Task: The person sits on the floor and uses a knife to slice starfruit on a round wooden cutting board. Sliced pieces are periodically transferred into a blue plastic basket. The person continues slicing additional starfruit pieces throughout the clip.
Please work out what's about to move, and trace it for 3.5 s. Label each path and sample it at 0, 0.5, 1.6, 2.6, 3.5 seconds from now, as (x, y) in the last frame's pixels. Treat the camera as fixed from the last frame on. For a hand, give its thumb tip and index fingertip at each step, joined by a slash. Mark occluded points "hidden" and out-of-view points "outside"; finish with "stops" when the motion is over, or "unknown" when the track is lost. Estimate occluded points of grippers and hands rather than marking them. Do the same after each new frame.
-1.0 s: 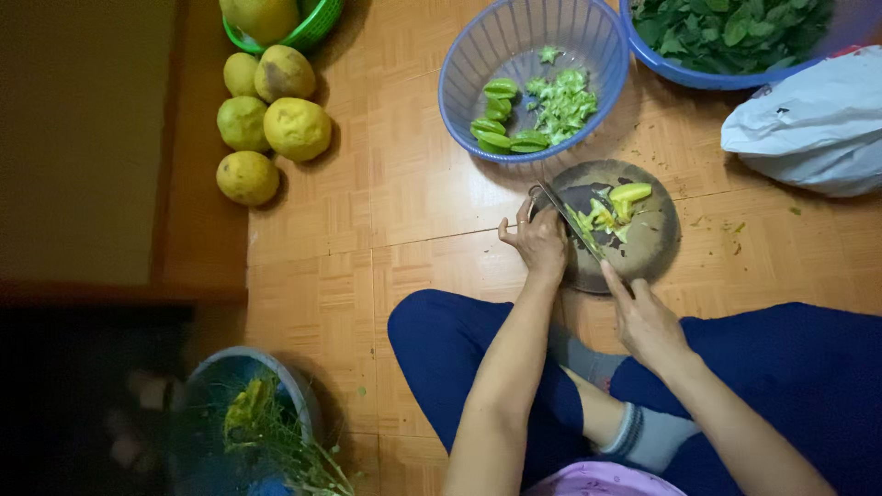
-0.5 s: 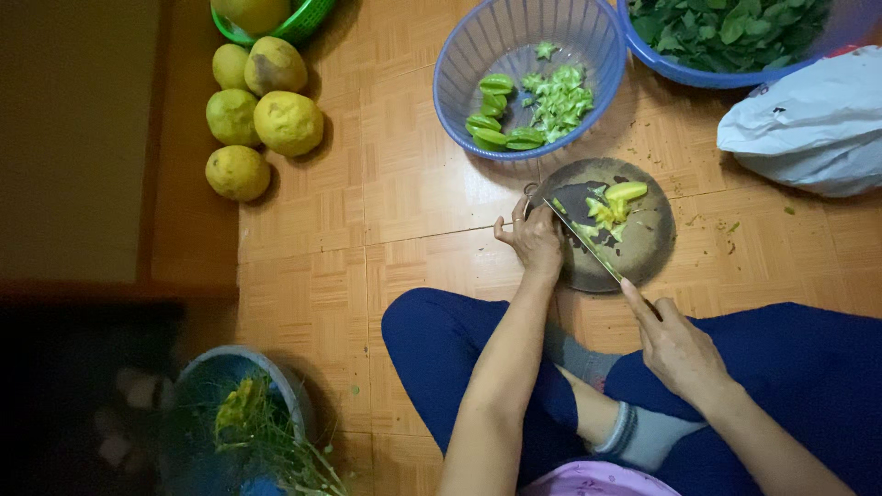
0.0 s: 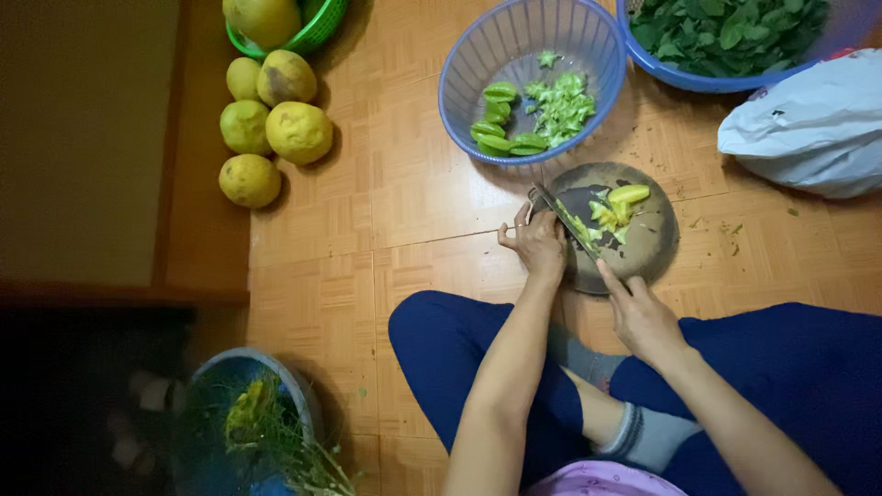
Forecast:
large kitchen knife: (580, 234) (637, 235) (692, 273) (671, 248) (637, 244)
yellow starfruit chunk: (630, 194) (630, 194) (630, 194) (628, 202) (553, 207)
left hand: (557, 225)/(557, 217) (582, 222)/(567, 197) (590, 248)/(594, 210) (608, 197)/(618, 179) (550, 206)/(544, 191)
right hand: (615, 304)/(605, 265) (684, 303)/(689, 267) (750, 349)/(764, 318) (686, 310)/(683, 300) (665, 310)/(660, 300)

